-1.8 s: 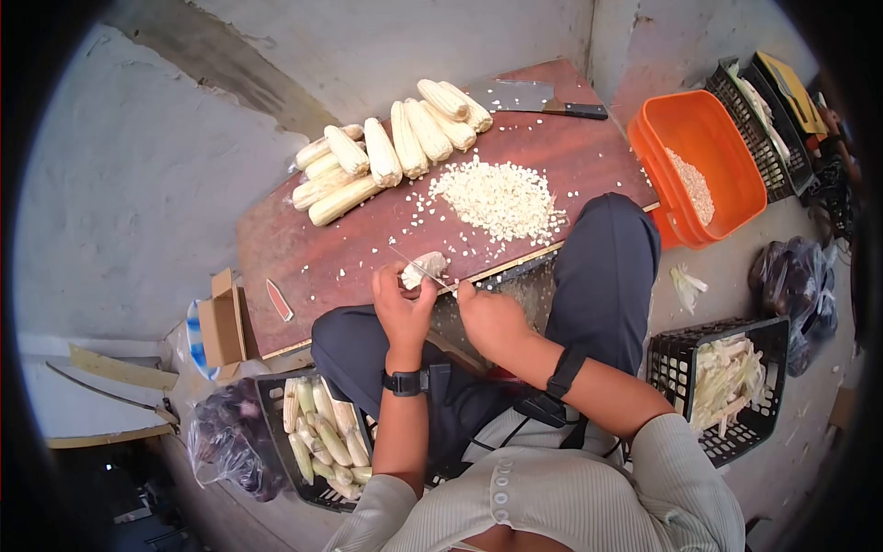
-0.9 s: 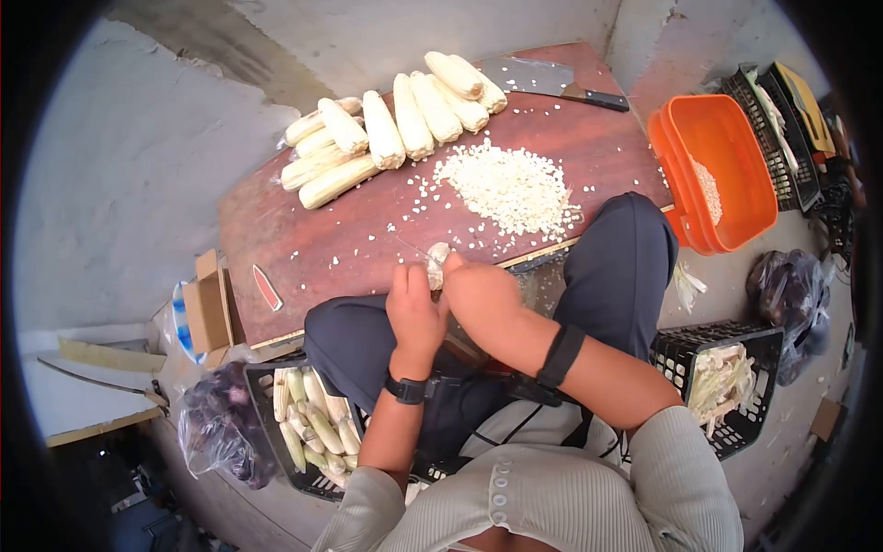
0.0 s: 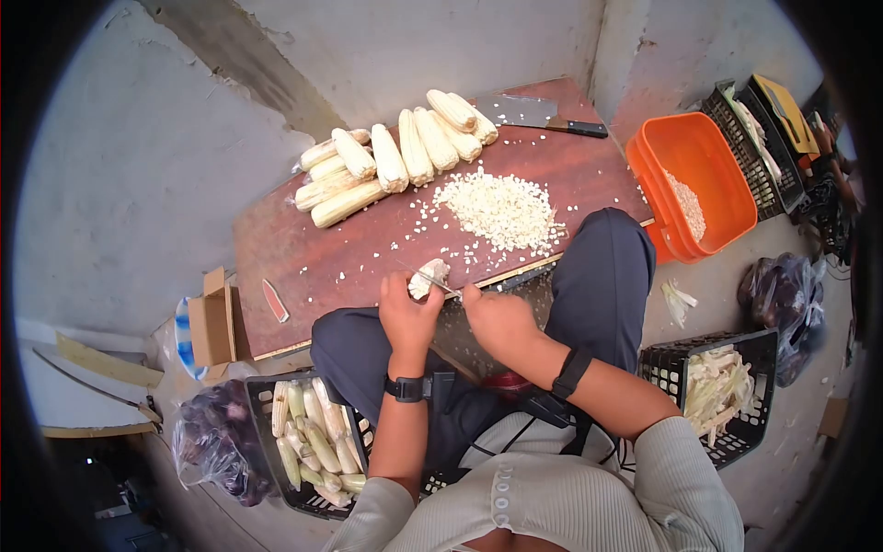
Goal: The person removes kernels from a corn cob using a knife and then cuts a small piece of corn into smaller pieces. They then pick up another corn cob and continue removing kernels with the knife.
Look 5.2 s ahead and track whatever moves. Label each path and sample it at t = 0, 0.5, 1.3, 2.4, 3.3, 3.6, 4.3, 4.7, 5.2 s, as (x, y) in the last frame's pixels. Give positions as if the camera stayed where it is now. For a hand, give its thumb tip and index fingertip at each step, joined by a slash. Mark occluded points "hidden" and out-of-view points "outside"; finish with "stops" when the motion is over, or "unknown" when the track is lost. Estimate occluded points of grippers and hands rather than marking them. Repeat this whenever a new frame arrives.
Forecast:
small pointed knife: (444, 287) (427, 274) (443, 247) (424, 262) (451, 281) (448, 274) (427, 255) (455, 265) (456, 271)
left hand: (432, 285)/(412, 279) (437, 286)/(419, 284) (431, 285)/(411, 281) (440, 267)/(421, 272) (428, 281)/(415, 282) (427, 276)/(415, 276) (427, 273)/(417, 275) (419, 281)/(413, 277) (419, 275)/(412, 273)
right hand: (477, 308)/(479, 302) (463, 296)/(468, 294) (456, 271)/(465, 268) (455, 277)/(462, 275) (486, 300)/(487, 295) (479, 292)/(482, 290) (456, 274)/(461, 267) (468, 277)/(478, 273) (482, 287)/(483, 283)

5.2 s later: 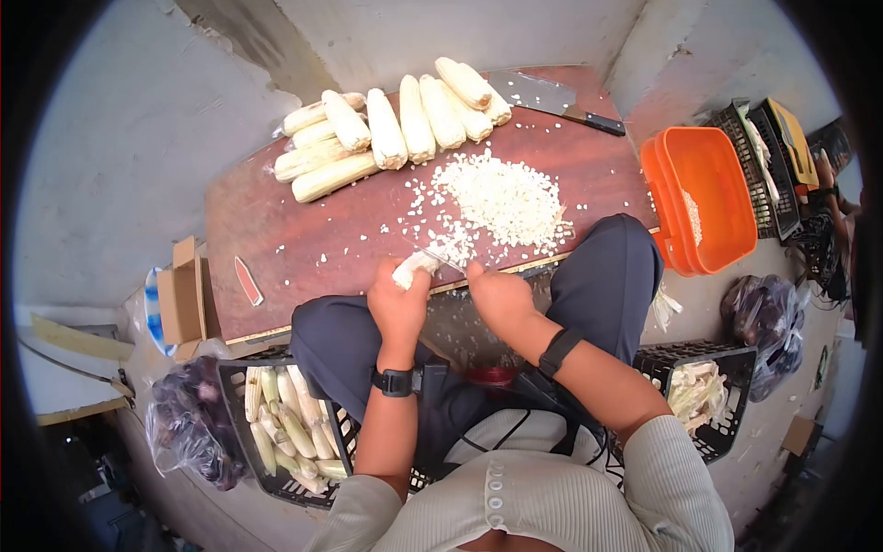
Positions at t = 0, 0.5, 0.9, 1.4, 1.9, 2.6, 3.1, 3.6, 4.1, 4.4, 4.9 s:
partly cut white corn cob: (417, 266) (417, 265) (408, 266) (399, 271) (416, 269) (416, 271) (439, 267) (420, 273) (420, 272) (424, 269) (429, 273)
small pointed knife: (454, 265) (428, 242) (474, 222) (458, 269) (442, 258) (430, 270) (452, 262) (430, 253) (451, 289) (435, 274) (421, 254)
left hand: (415, 269)/(407, 266) (418, 268)/(410, 265) (402, 273)/(392, 267) (401, 274)/(387, 259) (429, 276)/(406, 257) (422, 277)/(402, 263) (446, 278)/(429, 263) (426, 280)/(405, 271) (425, 282)/(404, 272) (435, 283)/(415, 273) (439, 282)/(421, 273)
right hand: (482, 285)/(483, 281) (457, 264)/(461, 257) (485, 251)/(495, 251) (477, 285)/(489, 285) (463, 288)/(477, 281) (465, 306)/(481, 302) (466, 283)/(472, 277) (452, 287)/(468, 281) (482, 319)/(488, 311) (481, 305)/(484, 301) (454, 282)/(462, 275)

